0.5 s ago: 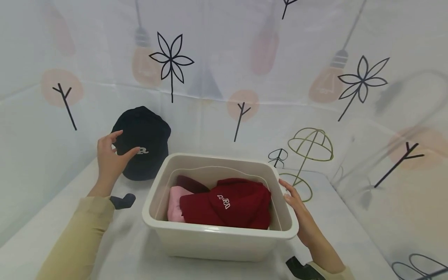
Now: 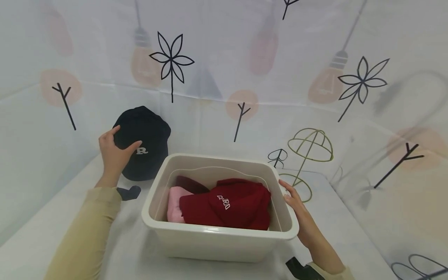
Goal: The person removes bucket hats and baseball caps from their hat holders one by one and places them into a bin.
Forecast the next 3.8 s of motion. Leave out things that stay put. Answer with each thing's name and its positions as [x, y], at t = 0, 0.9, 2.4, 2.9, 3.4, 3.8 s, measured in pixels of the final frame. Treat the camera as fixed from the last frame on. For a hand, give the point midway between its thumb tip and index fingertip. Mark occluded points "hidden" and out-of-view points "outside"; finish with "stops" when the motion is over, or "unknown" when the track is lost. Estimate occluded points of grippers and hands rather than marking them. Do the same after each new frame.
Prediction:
dark navy baseball cap with white R: [143, 142] [143, 142] [142, 131] [138, 119] [140, 107] [146, 104]
left hand: [135, 134] [133, 136] [124, 114] [118, 103] [118, 91] [123, 87]

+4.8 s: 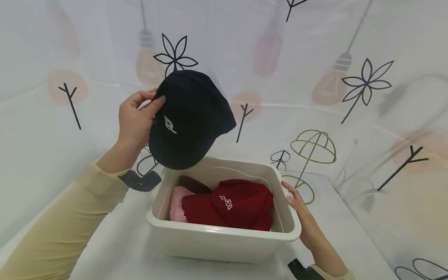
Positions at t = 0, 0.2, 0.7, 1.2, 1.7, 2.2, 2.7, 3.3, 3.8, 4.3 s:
dark navy baseball cap with white R: [190, 117] [195, 123] [207, 139] [217, 159] [219, 177] [226, 194] [227, 195] [231, 199] [236, 204] [236, 206]
left hand: [168, 97] [175, 101] [189, 118] [205, 138] [214, 152] [223, 167] [222, 166] [236, 198] [240, 213] [239, 213]

